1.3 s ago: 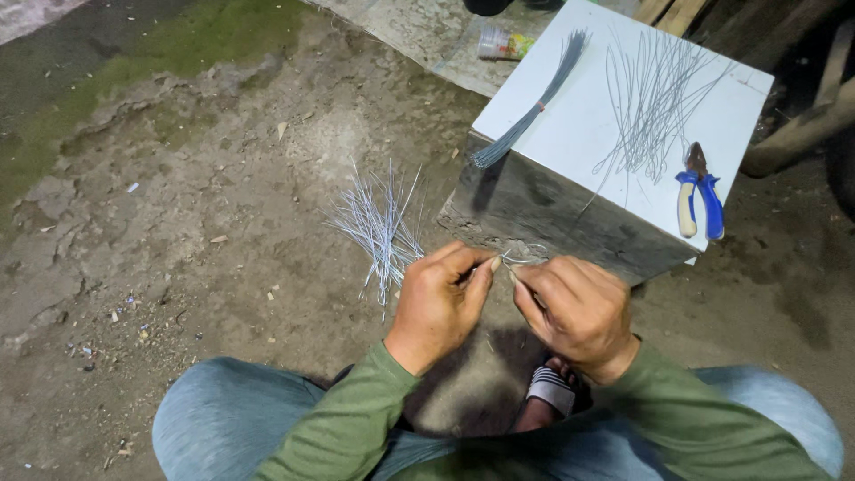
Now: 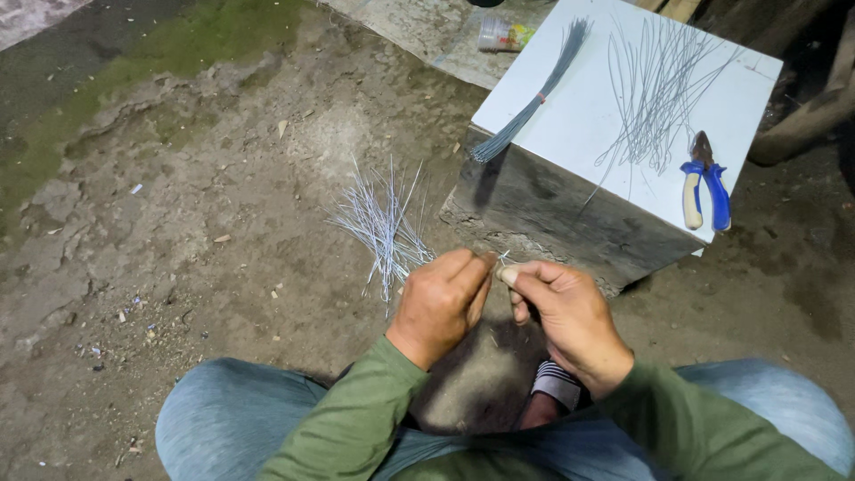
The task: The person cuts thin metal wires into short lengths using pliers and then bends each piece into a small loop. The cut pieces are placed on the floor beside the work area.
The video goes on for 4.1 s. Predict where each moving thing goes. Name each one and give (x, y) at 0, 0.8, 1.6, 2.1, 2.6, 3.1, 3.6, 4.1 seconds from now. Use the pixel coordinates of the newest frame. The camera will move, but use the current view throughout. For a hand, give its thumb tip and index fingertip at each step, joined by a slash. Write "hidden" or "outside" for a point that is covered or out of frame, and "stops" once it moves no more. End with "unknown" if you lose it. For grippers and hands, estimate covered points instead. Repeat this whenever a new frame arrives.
thin bent metal wire strands: (502, 259) (505, 296) (503, 278) (494, 280) (492, 275) (494, 283) (501, 287) (494, 276)
left hand: (488, 277)/(491, 261) (488, 303)/(490, 292) (487, 290)/(487, 279) (480, 296)/(477, 284) (475, 281)/(473, 277) (483, 295)/(476, 289) (483, 306)/(482, 294) (474, 275)/(462, 269)
right hand: (513, 274)/(504, 276) (503, 279)/(505, 288) (526, 275)/(519, 270) (512, 294)/(512, 277) (508, 300)/(502, 273) (508, 288)/(512, 283) (523, 278)/(510, 290) (527, 275)/(524, 280)

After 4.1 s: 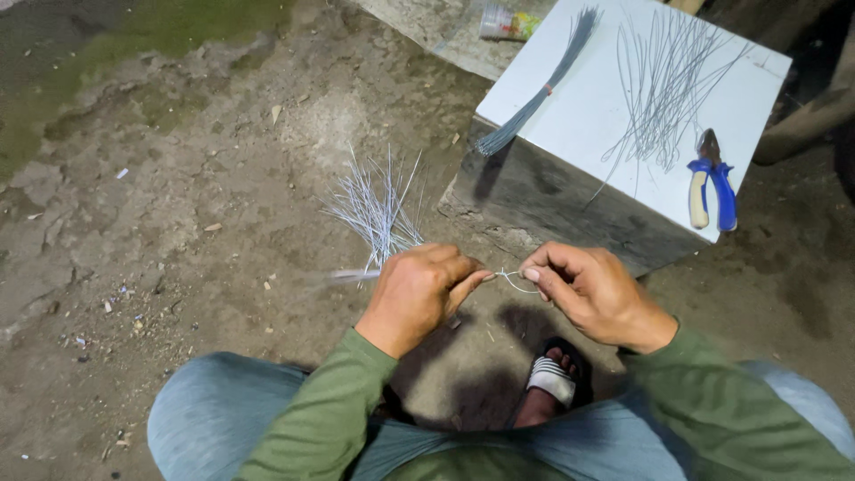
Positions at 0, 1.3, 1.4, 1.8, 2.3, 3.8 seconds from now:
blue and cream handled pliers: (711, 174) (723, 169) (750, 141) (517, 274) (497, 280) (499, 272)
thin bent metal wire strands: (502, 274) (474, 215) (470, 208) (466, 200) (473, 207) (471, 197)
left hand: (483, 274)/(471, 267) (468, 272)/(475, 266) (460, 267)/(466, 264) (439, 261)/(441, 255) (442, 260)/(444, 258) (453, 264)/(439, 243)
right hand: (535, 274)/(531, 278) (725, 165)/(738, 188) (723, 157)/(740, 172) (522, 295)/(514, 285) (498, 304)/(500, 280) (502, 295)/(506, 283)

